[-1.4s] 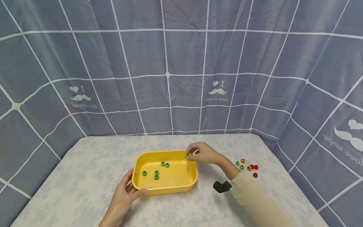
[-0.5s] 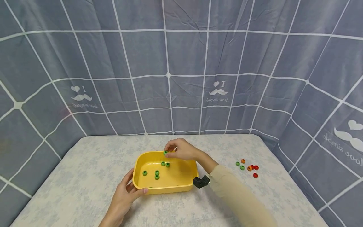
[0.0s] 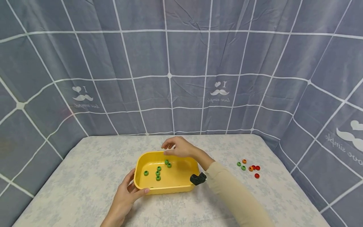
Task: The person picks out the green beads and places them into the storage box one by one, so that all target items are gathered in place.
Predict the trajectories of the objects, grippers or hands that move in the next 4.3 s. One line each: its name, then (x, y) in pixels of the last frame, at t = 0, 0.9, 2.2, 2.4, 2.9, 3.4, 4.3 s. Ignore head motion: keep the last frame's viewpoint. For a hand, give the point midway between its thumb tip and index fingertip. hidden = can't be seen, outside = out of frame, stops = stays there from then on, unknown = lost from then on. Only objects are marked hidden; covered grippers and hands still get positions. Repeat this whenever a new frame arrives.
right hand: (160, 152) (180, 151) (219, 150) (225, 152) (237, 160) (241, 168) (241, 164)

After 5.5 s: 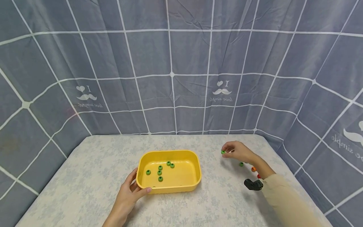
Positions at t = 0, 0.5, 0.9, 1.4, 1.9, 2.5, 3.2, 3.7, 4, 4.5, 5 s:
green bead: (223, 152) (210, 151) (201, 150) (190, 151) (179, 153) (175, 163) stops
right hand: (221, 154) (208, 154) (199, 153) (187, 154) (176, 155) (168, 155) (183, 153) (198, 150) (211, 149) (233, 153) (239, 164)

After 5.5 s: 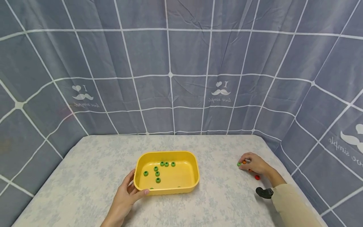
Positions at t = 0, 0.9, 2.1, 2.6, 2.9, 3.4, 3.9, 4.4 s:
green bead: (239, 165) (235, 158) (210, 155) (194, 153) (184, 153) (173, 156) (166, 157) (165, 168)
right hand: (237, 166) (232, 160) (208, 157) (191, 155) (182, 155) (171, 159) (164, 159) (164, 158)

